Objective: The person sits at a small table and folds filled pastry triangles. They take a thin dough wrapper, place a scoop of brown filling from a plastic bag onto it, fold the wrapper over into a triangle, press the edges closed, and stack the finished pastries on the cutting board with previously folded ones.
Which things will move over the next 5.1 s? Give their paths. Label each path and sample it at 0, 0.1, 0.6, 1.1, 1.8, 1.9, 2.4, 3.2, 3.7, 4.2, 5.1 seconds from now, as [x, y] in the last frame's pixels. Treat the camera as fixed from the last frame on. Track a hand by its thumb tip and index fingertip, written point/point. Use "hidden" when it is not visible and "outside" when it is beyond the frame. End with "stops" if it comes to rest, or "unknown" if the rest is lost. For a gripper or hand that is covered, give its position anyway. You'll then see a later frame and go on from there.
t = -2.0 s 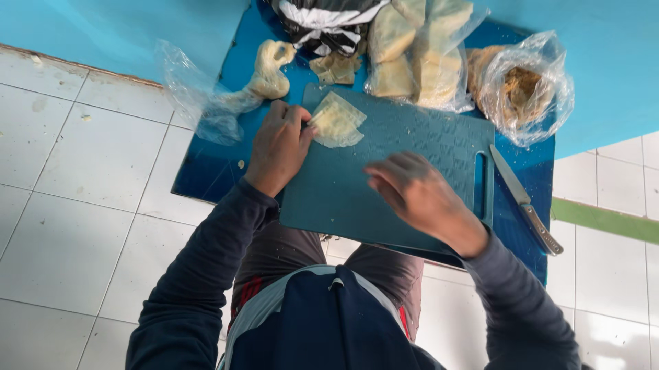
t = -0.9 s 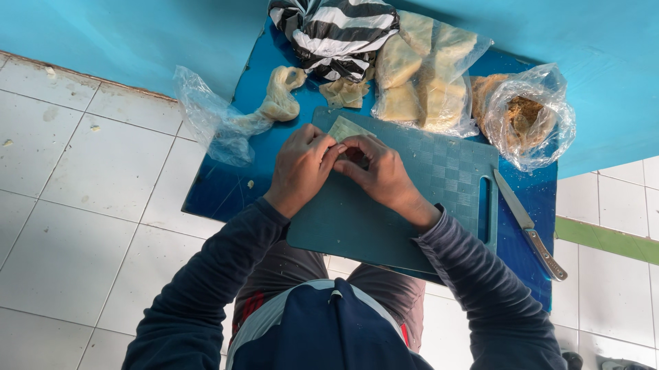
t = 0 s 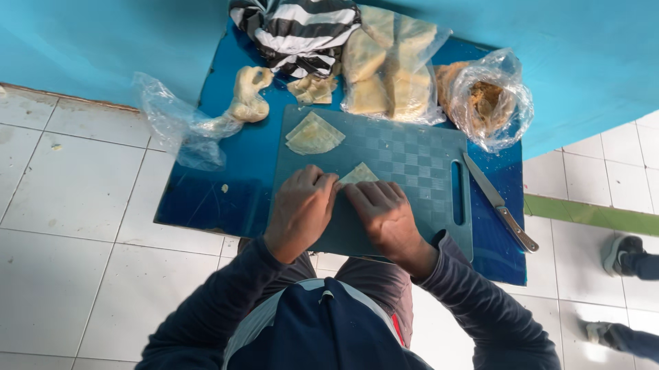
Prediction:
thin fan-shaped dough wrapper: [358, 176] [358, 180] [355, 192] stops
small clear plastic spoon: hidden hidden hidden [482, 114] [492, 109] [500, 108] [494, 121] [390, 185] [365, 196] [366, 197] [496, 127]
left hand: [338, 185]/[333, 180] [342, 189]/[332, 186] [344, 190]/[338, 188] [338, 192]/[335, 185] [339, 194]/[336, 187] [339, 193]/[336, 188] [336, 193]/[333, 186] [327, 191]/[325, 182] [329, 194]/[327, 188] stops
right hand: [357, 207]/[349, 185] [366, 205]/[361, 189] [490, 136]/[498, 140] [482, 130]/[493, 129] [503, 114]/[503, 118] [507, 113]/[507, 118] [503, 115]/[500, 116] [412, 189]/[406, 193] [385, 205]/[379, 195] [388, 207]/[381, 196] [498, 144]/[501, 131]

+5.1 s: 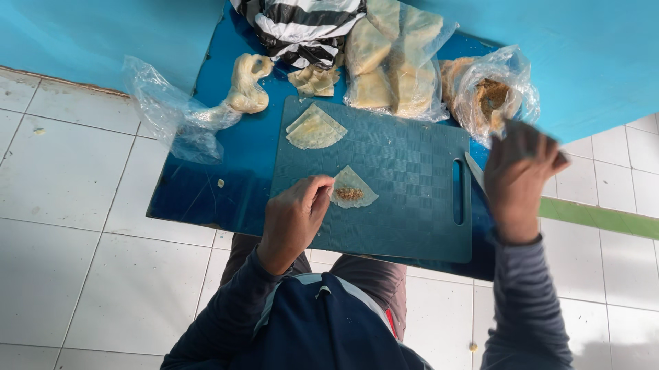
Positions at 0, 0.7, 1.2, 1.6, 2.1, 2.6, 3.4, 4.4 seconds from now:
thin fan-shaped dough wrapper: [351, 189] [348, 187] [347, 187] [345, 185] [344, 178] [338, 174] [344, 182] [344, 180]
small clear plastic spoon: [499, 125] [498, 142] stops
left hand: [331, 190]/[330, 180] [335, 195]/[337, 181] [337, 197]/[334, 181] [336, 201]/[342, 186] [339, 202]/[343, 188] [339, 194]/[334, 187] [341, 189]/[338, 181] [342, 185]/[335, 177]
right hand: [498, 142]/[503, 129] [379, 204]/[370, 190] [368, 196]/[365, 187] [362, 199]/[359, 191] [353, 205]/[348, 189] [349, 205]/[345, 188] [346, 200]/[349, 192] [352, 191]/[353, 184]

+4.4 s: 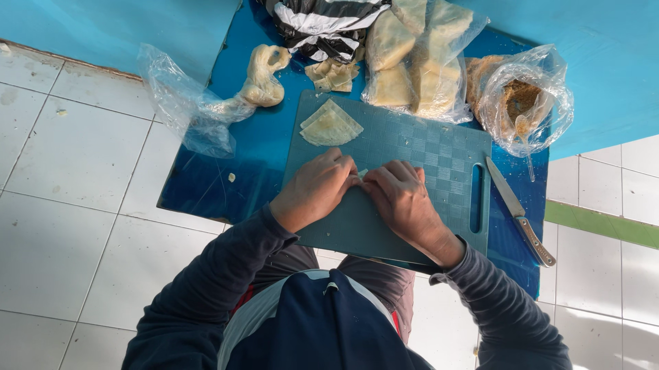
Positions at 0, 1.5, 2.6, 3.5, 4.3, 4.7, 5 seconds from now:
thin fan-shaped dough wrapper: [359, 177] [363, 153] hidden hidden hidden hidden hidden
left hand: [357, 182]/[350, 174] [341, 138]/[333, 133] [339, 142]/[332, 139] [311, 173]/[305, 164] [324, 137]/[319, 135] [331, 143]/[322, 140] [276, 153]/[271, 148]
right hand: [366, 189]/[368, 181] [371, 160]/[370, 149] [342, 214]/[340, 207] [336, 166]/[336, 162] [357, 215]/[357, 207] [355, 257]/[345, 245] [366, 326]/[349, 303]

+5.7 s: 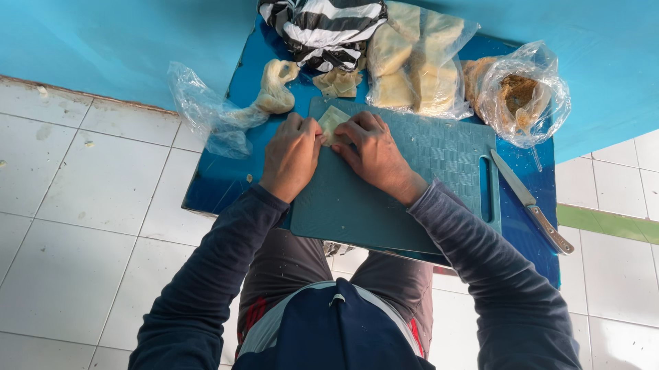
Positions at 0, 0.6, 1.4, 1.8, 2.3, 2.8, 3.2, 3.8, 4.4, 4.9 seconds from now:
thin fan-shaped dough wrapper: [334, 124] [353, 115] [372, 177] [364, 186] stops
small clear plastic spoon: [529, 138] [529, 138] [524, 130] [523, 128] [527, 122] [515, 119] [520, 119] [471, 139] [374, 185] [369, 187]
left hand: [323, 139]/[315, 134] [324, 137]/[320, 131] [359, 180]/[352, 164] [349, 182]/[344, 177] [348, 182]/[341, 173] [348, 182]/[342, 173] [347, 182]/[341, 169] [344, 182]/[337, 174] stops
right hand: [336, 150]/[339, 133] [364, 114]/[362, 111] [501, 129]/[497, 125] [521, 135]/[531, 128] [529, 132]/[537, 122] [519, 127]/[522, 124] [526, 126]/[529, 122] [483, 155]/[481, 148] [386, 193]/[383, 185] [386, 197]/[380, 189]

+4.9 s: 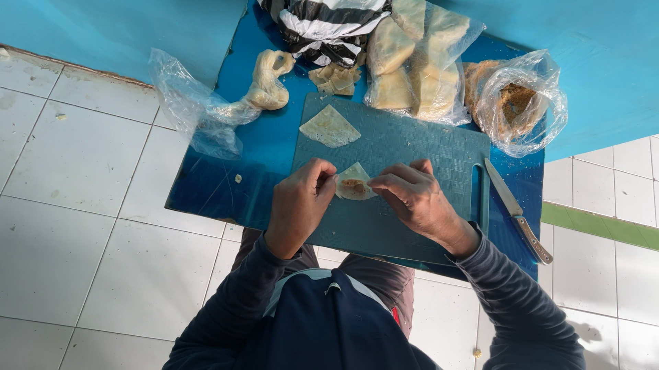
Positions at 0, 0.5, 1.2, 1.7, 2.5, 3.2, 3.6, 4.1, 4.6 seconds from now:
small clear plastic spoon: [362, 185] [368, 177] [525, 115] hidden hidden hidden hidden hidden hidden
left hand: [335, 178]/[331, 170] [336, 179]/[332, 172] [338, 177]/[334, 173] [341, 182]/[336, 177] [339, 182]/[335, 177] [340, 187]/[336, 177] [343, 185]/[341, 174] [349, 191]/[342, 177] [341, 184]/[339, 173]
right hand: [378, 194]/[373, 186] [383, 191]/[379, 181] [523, 132]/[529, 120] [363, 194]/[361, 181] [366, 190]/[362, 183] [378, 204]/[379, 187] [377, 195]/[376, 188] [369, 190]/[356, 172] [362, 195]/[354, 179]

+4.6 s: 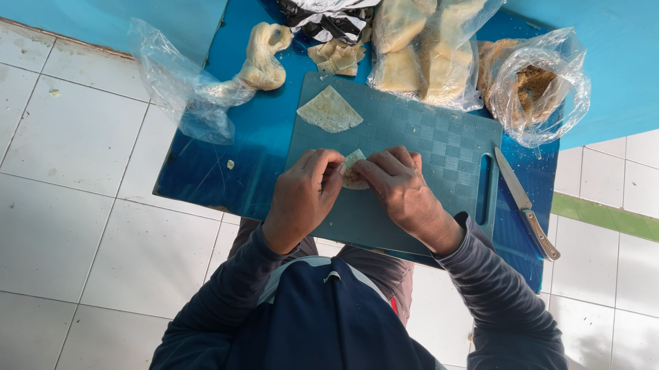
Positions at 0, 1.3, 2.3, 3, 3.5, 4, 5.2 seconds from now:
left hand: [342, 170]/[340, 158] [343, 163]/[341, 154] [340, 159]/[339, 150] outside unknown
right hand: [364, 181]/[356, 164] [541, 89]/[554, 76] [386, 184]/[384, 167] [379, 177]/[374, 163] [379, 175]/[375, 162] [377, 174]/[374, 163] [371, 175]/[369, 166]

